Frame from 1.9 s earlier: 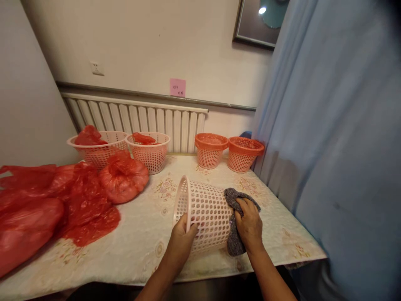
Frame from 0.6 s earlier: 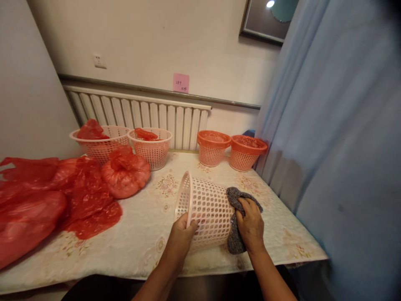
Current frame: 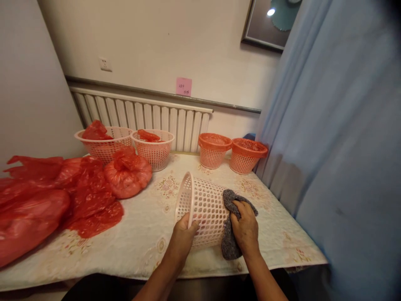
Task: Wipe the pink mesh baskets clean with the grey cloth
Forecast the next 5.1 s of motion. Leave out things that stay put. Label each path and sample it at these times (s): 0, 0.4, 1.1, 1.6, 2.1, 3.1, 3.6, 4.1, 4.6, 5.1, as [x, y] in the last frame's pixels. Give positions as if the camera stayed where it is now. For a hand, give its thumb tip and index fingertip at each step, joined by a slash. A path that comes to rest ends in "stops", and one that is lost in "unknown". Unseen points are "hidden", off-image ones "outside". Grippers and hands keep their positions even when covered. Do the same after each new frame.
grey cloth: [234, 219] [202, 222] [223, 227] [224, 207] [240, 215] [238, 211] [218, 226] [231, 208] [244, 216] [204, 220]
left hand: [201, 220]/[204, 217] [197, 220]/[200, 217] [200, 229]/[203, 225] [198, 240]/[202, 234] [203, 216]/[206, 206] [200, 233]/[203, 223] [201, 236]/[206, 226] [199, 246]/[205, 240] [207, 214]/[208, 204] [200, 222]/[203, 211]
right hand: [235, 213]/[231, 201] [202, 217]/[194, 202] [224, 227]/[221, 212] [225, 197]/[219, 187] [241, 206]/[237, 196] [239, 201]/[235, 192] [220, 224]/[217, 210] [233, 197]/[228, 187] [246, 209]/[242, 198] [207, 219]/[202, 203]

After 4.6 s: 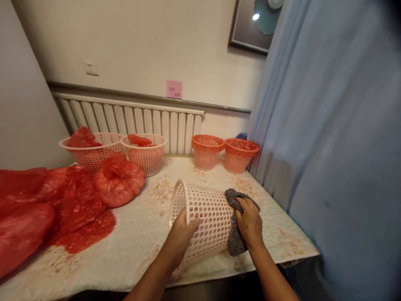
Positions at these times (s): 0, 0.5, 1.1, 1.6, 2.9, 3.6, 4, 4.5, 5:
pink mesh basket: [204, 221] [203, 209] [201, 216] [200, 218] stops
grey cloth: [238, 217] [198, 224] [237, 215] [196, 231] [198, 216] [234, 215] [223, 229] [202, 226] [236, 219]
left hand: [200, 218]/[201, 207] [194, 227]/[197, 214] [197, 239]/[200, 226] [194, 233]/[197, 219] [194, 252]/[201, 242] [195, 231]/[197, 211] [194, 235]/[198, 215] [195, 247]/[198, 229] [193, 260]/[202, 241]
right hand: [240, 209]/[236, 198] [201, 223]/[195, 206] [240, 207]/[238, 197] [199, 232]/[191, 216] [199, 210]/[191, 197] [234, 206]/[231, 196] [224, 226]/[221, 212] [205, 220]/[197, 206] [239, 212]/[236, 201]

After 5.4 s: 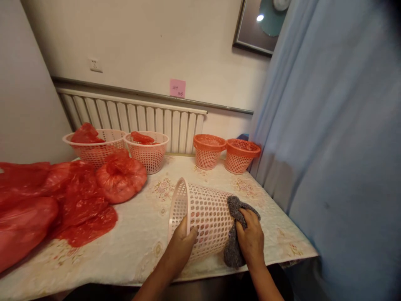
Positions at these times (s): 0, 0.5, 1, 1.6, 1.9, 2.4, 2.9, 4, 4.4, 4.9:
grey cloth: [237, 227] [202, 225] [238, 216] [203, 223] [203, 224] [227, 216] [216, 230] [238, 216] [214, 233] [223, 211]
left hand: [197, 226]/[200, 213] [196, 231]/[197, 219] [196, 239]/[199, 229] [198, 253]/[203, 239] [200, 249]/[201, 226] [201, 234]/[205, 216] [196, 232]/[200, 213] [203, 228]/[205, 214] [203, 234]/[207, 222] [199, 244]/[204, 234]
right hand: [240, 221]/[238, 208] [204, 222]/[196, 207] [240, 209]/[238, 198] [204, 222]/[197, 206] [206, 225]/[198, 210] [228, 208]/[224, 198] [219, 229]/[216, 214] [240, 207]/[237, 197] [218, 233]/[215, 218] [225, 202]/[219, 192]

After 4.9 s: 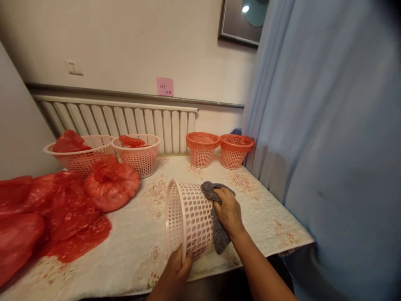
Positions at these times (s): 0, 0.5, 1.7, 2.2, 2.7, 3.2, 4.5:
grey cloth: [217, 210] [231, 214] [201, 224] [230, 221] [194, 225] [198, 231] [197, 226]
left hand: [194, 248]/[199, 235] [192, 222]/[195, 214] [187, 234]/[190, 227] [187, 237]/[191, 231] [190, 251]/[195, 238] [192, 228]/[194, 213] [196, 254]/[199, 230]
right hand: [219, 201]/[212, 191] [232, 207]/[228, 197] [206, 219]/[199, 204] [232, 216]/[231, 204] [193, 220]/[188, 205] [200, 232]/[193, 216] [199, 224]/[191, 210]

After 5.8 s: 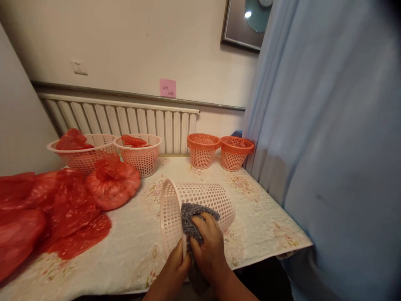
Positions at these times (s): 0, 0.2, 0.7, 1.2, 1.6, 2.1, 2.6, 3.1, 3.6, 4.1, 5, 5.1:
pink mesh basket: [195, 217] [194, 216] [195, 218] [193, 219] [194, 220] [193, 219] [195, 220] [192, 223] [190, 224] [193, 219] stops
grey cloth: [196, 232] [196, 234] [218, 217] [226, 223] [192, 233] [231, 213] [191, 236] [226, 211] [227, 226] [188, 227] [188, 236] [186, 230]
left hand: [193, 249]/[194, 229] [192, 250]/[195, 231] [192, 259]/[201, 239] [189, 234]/[189, 216] [188, 241]/[190, 224] [188, 249]/[192, 234] [188, 254]/[192, 235] [187, 263]/[194, 253] [183, 234]/[185, 223] [182, 241]/[184, 229] [183, 249]/[189, 237] [183, 253]/[189, 239]
right hand: [198, 236]/[191, 219] [199, 239]/[192, 221] [219, 210]/[215, 198] [227, 216]/[226, 205] [194, 234]/[185, 217] [232, 204]/[230, 195] [194, 239]/[186, 220] [225, 201]/[221, 191] [228, 220]/[227, 207] [189, 228]/[181, 213] [190, 242]/[182, 225] [188, 231]/[180, 215]

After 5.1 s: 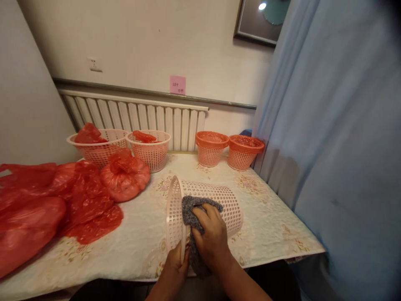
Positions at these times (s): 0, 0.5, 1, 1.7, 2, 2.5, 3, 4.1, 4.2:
grey cloth: [197, 225] [198, 224] [231, 216] [199, 226] [215, 214] [234, 217] [234, 224] [231, 208] [235, 210]
left hand: [194, 247]/[199, 234] [195, 227]/[194, 211] [197, 230]/[198, 215] [198, 239]/[202, 231] [196, 243]/[201, 234] [194, 247]/[199, 237] [194, 218]/[194, 214] [194, 229]/[197, 221] [194, 230]/[196, 221]
right hand: [199, 226]/[191, 210] [200, 224]/[192, 209] [232, 208]/[229, 197] [200, 227]/[192, 211] [216, 206]/[211, 194] [236, 211]/[234, 201] [235, 219]/[235, 208] [232, 200]/[229, 189] [237, 203]/[236, 192]

